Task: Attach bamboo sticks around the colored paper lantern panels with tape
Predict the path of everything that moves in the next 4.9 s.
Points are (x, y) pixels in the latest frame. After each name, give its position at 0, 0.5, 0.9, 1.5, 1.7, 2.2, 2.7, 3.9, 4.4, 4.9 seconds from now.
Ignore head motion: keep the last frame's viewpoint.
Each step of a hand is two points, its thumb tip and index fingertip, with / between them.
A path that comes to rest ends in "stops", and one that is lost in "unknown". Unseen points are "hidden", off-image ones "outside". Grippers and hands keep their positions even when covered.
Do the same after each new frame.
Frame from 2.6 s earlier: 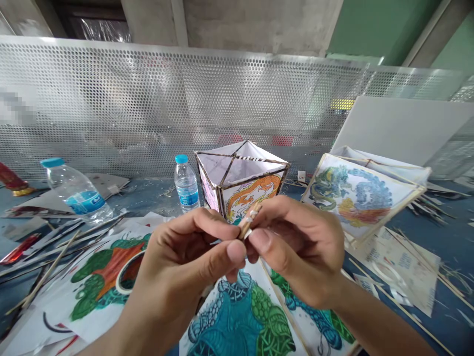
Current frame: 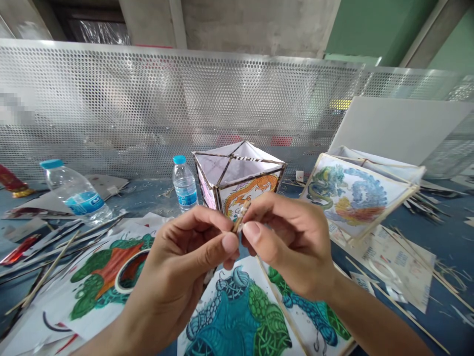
dark bamboo stick: (236, 229) (232, 225) (227, 244) (204, 211) (163, 199) (123, 231) (180, 299) outside outside (232, 309)
peeled white tape backing: hidden hidden hidden (222, 220) (215, 209) hidden hidden hidden hidden hidden
left hand: (247, 233)/(233, 236) (250, 236)/(236, 231) (238, 236)/(231, 234) (202, 209)/(201, 208) (147, 189)/(139, 191) unknown
right hand: (238, 239)/(243, 243) (234, 231)/(244, 238) (234, 238)/(242, 245) (234, 226)/(240, 234) (243, 215)/(243, 225) unknown

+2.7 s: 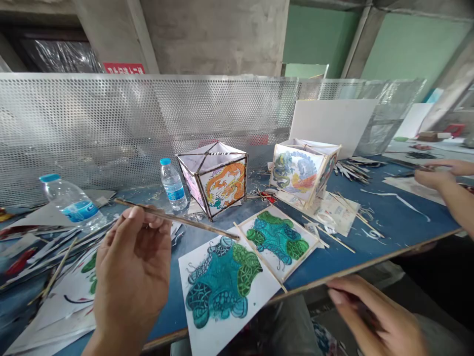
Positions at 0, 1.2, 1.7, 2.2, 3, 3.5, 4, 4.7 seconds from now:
dark bamboo stick: (178, 220) (249, 323) (259, 347) (217, 252) (209, 240) stops
right hand: (331, 299)/(331, 293) (276, 307)/(266, 289) (294, 311)/(292, 309) (245, 236)/(246, 235) (232, 229)/(233, 232) (232, 231)/(234, 234) (233, 231)/(236, 235) (229, 247)/(225, 233)

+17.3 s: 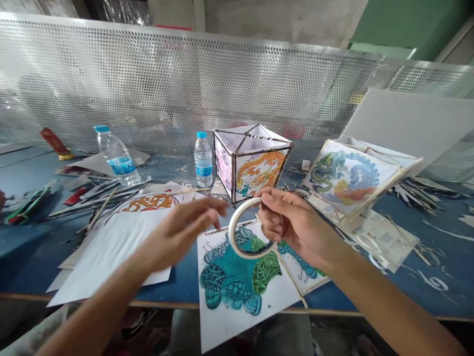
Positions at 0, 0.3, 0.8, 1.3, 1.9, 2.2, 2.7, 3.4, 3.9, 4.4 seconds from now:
white tape roll: (252, 228) (229, 235) (216, 200) (213, 211) (210, 214) (210, 218) (207, 225) (191, 213) (193, 210) (169, 179)
strip of white tape: hidden hidden hidden hidden hidden hidden hidden (235, 210) (220, 223) (285, 223)
left hand: (212, 210)/(221, 208) (232, 259)/(237, 260) (218, 227)/(225, 222) (202, 222)/(216, 197) (202, 229)/(206, 201) (214, 237)/(220, 223) (222, 247)/(225, 245) (210, 226)/(208, 237) (214, 228)/(217, 227) (182, 184)/(180, 190)
right hand: (263, 196)/(261, 206) (248, 206)/(240, 196) (225, 208)/(226, 219) (218, 214)/(224, 231) (227, 216)/(222, 225) (236, 232)/(222, 233) (243, 219)/(229, 219) (297, 194)/(313, 155) (231, 225)/(223, 221) (294, 216)/(293, 213)

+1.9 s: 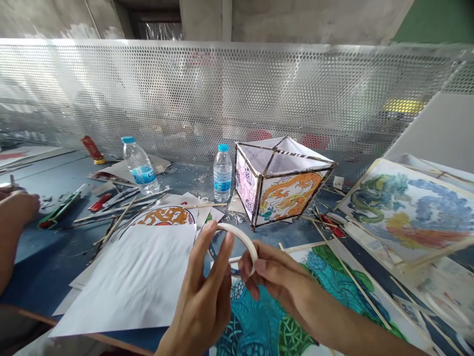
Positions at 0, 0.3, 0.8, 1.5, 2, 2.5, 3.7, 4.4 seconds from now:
white tape roll: (232, 252) (232, 259) (228, 273) (209, 248) (212, 245) (186, 196) hidden (212, 217)
strip of white tape: hidden hidden hidden (264, 252) (246, 276) (363, 316) outside (224, 317)
left hand: (220, 268)/(230, 241) (236, 286)/(244, 267) (250, 320)/(252, 312) (232, 274)/(229, 289) (239, 281)/(242, 278) (200, 204)/(198, 209) (255, 332)/(256, 340) (205, 260)/(203, 263)
right hand: (256, 266)/(249, 277) (272, 301)/(253, 304) (285, 288)/(265, 286) (376, 261)/(429, 211) (263, 283)/(251, 273) (379, 306)/(379, 302) (317, 299)/(302, 274) outside

